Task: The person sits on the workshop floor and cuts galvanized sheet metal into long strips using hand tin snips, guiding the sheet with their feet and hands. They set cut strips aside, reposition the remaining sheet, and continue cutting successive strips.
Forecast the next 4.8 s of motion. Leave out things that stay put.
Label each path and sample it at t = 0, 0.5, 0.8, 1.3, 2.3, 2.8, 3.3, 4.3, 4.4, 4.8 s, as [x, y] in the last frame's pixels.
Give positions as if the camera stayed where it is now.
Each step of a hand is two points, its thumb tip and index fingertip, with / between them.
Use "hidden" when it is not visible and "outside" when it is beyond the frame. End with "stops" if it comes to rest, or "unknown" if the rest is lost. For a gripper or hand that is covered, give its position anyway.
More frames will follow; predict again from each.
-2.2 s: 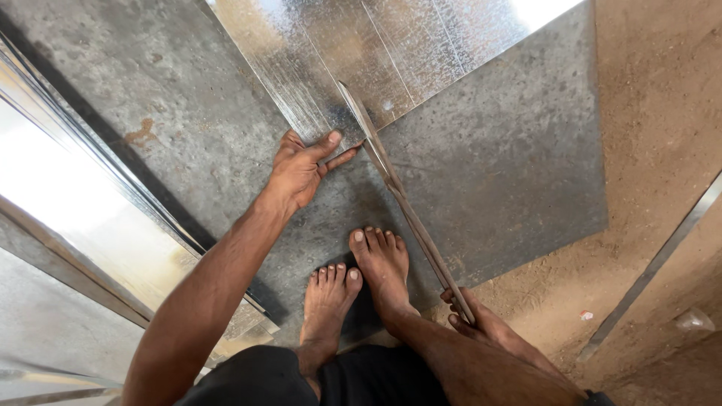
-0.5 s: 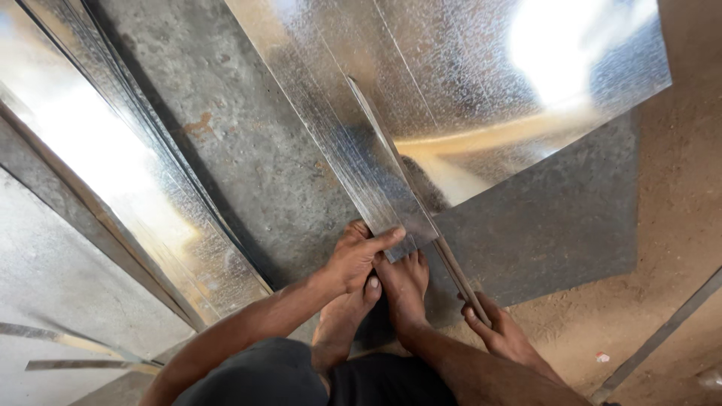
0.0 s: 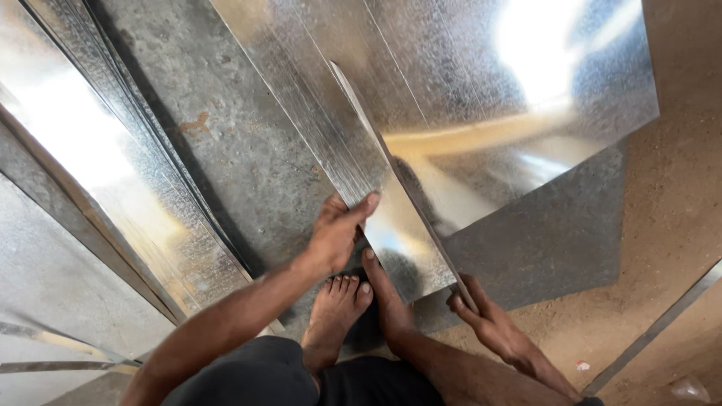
long-handled tin snips: [393, 169] [386, 151] [368, 138] [330, 88] hidden hidden [312, 159] [312, 183] [312, 183] [377, 222]
scribed galvanized metal sheet: [496, 85] [481, 60] [471, 55] [462, 42] [452, 35] [447, 26] [451, 51] [425, 95] [429, 120] [408, 88]
galvanized metal strip: [333, 141] [326, 122] [313, 122] [306, 118] [302, 127] [306, 149] [120, 156] [105, 179] stops
left hand: [370, 192]/[371, 183] [371, 197]/[376, 192] [376, 215]/[379, 209] [376, 227]/[384, 222] [368, 228]/[374, 224] [369, 249]/[375, 242] [197, 259]/[197, 255] [392, 244]/[390, 231] [394, 240]/[389, 225] [350, 157]/[358, 144]
right hand: [455, 302]/[455, 286] [444, 279]/[452, 267] [436, 265]/[441, 254] [423, 244]/[424, 211] [387, 213]/[389, 193] [364, 168]/[367, 153] [383, 283]/[405, 267] [434, 282]/[441, 272] [393, 291]/[409, 273] [412, 292]/[424, 276]

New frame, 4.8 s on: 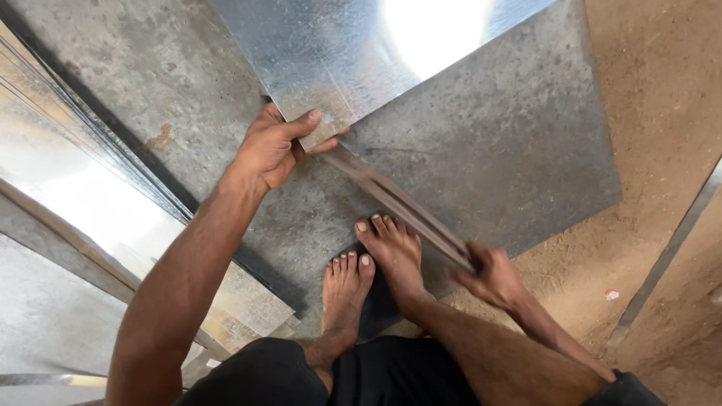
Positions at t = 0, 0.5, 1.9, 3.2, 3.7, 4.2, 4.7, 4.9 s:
long-handled tin snips: [359, 171] [402, 186] [387, 166] [365, 135] [329, 95] [316, 77] [297, 66] [287, 51]
scribed galvanized metal sheet: [361, 39] [373, 57] [395, 45] [413, 20] [406, 16] [403, 7] [388, 1] outside
galvanized metal strip: hidden hidden hidden [276, 79] [264, 75] [266, 73] [257, 78] [251, 69]
left hand: [316, 113]/[321, 100] [338, 131]/[327, 129] [353, 164]/[342, 166] [344, 151]/[345, 145] [351, 170]/[351, 168] [350, 175]/[353, 174] [355, 173]/[357, 169] [354, 174]/[359, 170]
right hand: [413, 239]/[423, 221] [373, 227]/[374, 226] [437, 267]/[451, 276] [438, 238]/[449, 246] [435, 240]/[429, 213] [427, 220]/[423, 198] [406, 198]/[411, 191] [401, 189]/[402, 161]

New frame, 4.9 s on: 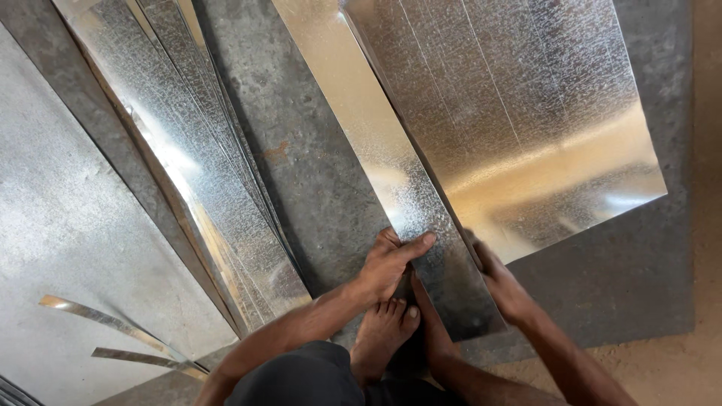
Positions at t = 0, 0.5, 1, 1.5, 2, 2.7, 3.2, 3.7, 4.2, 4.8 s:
long-handled tin snips: [400, 122] [395, 144] [388, 167] [382, 191] [379, 208] [375, 198] [396, 221] [476, 286] [463, 249] [464, 245]
scribed galvanized metal sheet: [502, 101] [499, 101] [499, 113] [494, 136] [494, 136] [486, 152] [458, 135] [453, 137] [457, 141] [477, 125]
galvanized metal strip: [384, 147] [378, 160] [375, 177] [188, 188] [215, 196] stops
left hand: [431, 246]/[436, 243] [432, 250]/[436, 244] [427, 269]/[427, 266] [255, 271]/[251, 265] [300, 295]/[301, 293] [432, 252]/[432, 230] [420, 176]/[426, 166] [419, 177]/[411, 164] [418, 188]/[404, 176] [418, 180]/[414, 168]
right hand: [463, 265]/[469, 237] [443, 236]/[448, 215] [428, 201]/[436, 198] [434, 321]/[455, 303] [574, 264]/[561, 265] [454, 323]/[474, 303] [475, 335]/[491, 322] [419, 289]/[419, 286] [424, 285]/[422, 292] [428, 291]/[428, 283]

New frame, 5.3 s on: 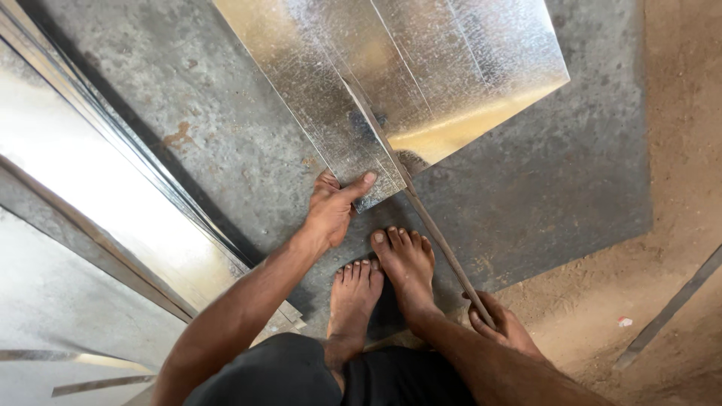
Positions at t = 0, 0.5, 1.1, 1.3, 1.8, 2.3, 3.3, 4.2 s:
long-handled tin snips: [408, 187] [398, 172] [389, 156] [395, 163] [367, 126] [357, 114] [278, 38] [235, 6]
scribed galvanized metal sheet: [417, 56] [447, 65] [448, 69] [446, 69] [432, 50] [424, 40] [398, 10] [396, 23]
galvanized metal strip: hidden [309, 120] [315, 127] [314, 125] [294, 102] [283, 100] [270, 139] [278, 193]
left hand: [371, 177]/[365, 169] [391, 214]/[386, 211] [368, 180]/[363, 172] [377, 191]/[376, 187] [380, 202]/[381, 196] [371, 193]/[372, 192] [381, 212]/[385, 207] [372, 219]/[374, 210]
right hand: [472, 317]/[471, 307] [472, 307]/[469, 303] [471, 292]/[473, 277] [466, 282]/[474, 284] [458, 280]/[453, 241] [448, 253]/[437, 228] [400, 196]/[396, 160] [371, 151]/[381, 141]

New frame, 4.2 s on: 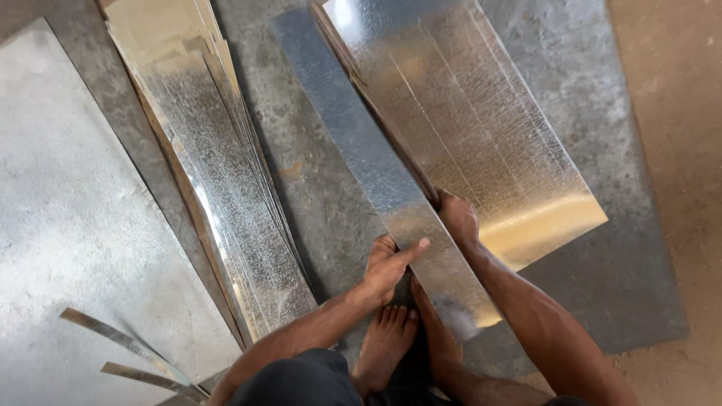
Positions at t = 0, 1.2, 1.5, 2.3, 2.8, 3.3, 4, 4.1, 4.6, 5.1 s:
long-handled tin snips: [363, 92] [380, 194] [377, 191] [471, 271] [460, 235] [457, 243] [454, 235] [453, 236] [454, 227] [455, 225]
scribed galvanized metal sheet: [457, 118] [457, 139] [428, 138] [423, 125] [438, 139] [439, 141] [442, 144] [447, 145] [471, 152] [466, 153]
galvanized metal strip: [384, 175] [256, 181] stops
left hand: [423, 242]/[424, 238] [405, 259]/[421, 261] [420, 242]/[426, 235] [406, 179]/[399, 167] [417, 191]/[413, 182] [417, 190]/[411, 182] [420, 209]/[412, 203] [425, 223]/[415, 221] [442, 253]/[439, 252] [422, 211]/[409, 212]
right hand: [425, 202]/[433, 197] [552, 250]/[539, 254] [471, 305]/[480, 294] [433, 306]/[436, 302] [435, 291]/[436, 288] [510, 383]/[507, 388] [505, 388]/[505, 380] [505, 385]/[502, 377] [508, 375]/[504, 373] [507, 365]/[509, 364]

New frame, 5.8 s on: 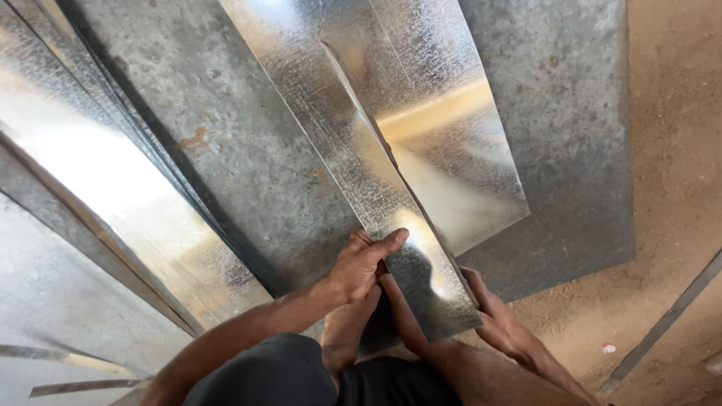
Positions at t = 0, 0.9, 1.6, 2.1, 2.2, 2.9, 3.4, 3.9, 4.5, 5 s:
long-handled tin snips: [390, 153] [344, 89] hidden hidden hidden [301, 149] [302, 152] [306, 151] [386, 206] [414, 222]
scribed galvanized metal sheet: [423, 101] [410, 82] [391, 59] [400, 82] [394, 66] [385, 99] [385, 99] [371, 117] [330, 62] [333, 71]
galvanized metal strip: [344, 152] [315, 140] [295, 151] [304, 192] [293, 178] [105, 203] [96, 237] stops
left hand: [396, 229]/[398, 230] [382, 222]/[384, 217] [381, 223]/[387, 222] [390, 239]/[396, 234] [390, 239]/[395, 234] [209, 273]/[207, 275] [292, 280]/[303, 272] [395, 241]/[396, 230] [322, 146]/[328, 131] [341, 138]/[335, 123]
right hand: [466, 304]/[460, 275] [424, 253]/[424, 229] [400, 203]/[402, 176] [390, 177]/[394, 156] [383, 160]/[383, 151] [389, 281]/[409, 264] [503, 216]/[500, 212] [403, 276]/[419, 256] [446, 306]/[458, 288] [481, 327]/[473, 325]

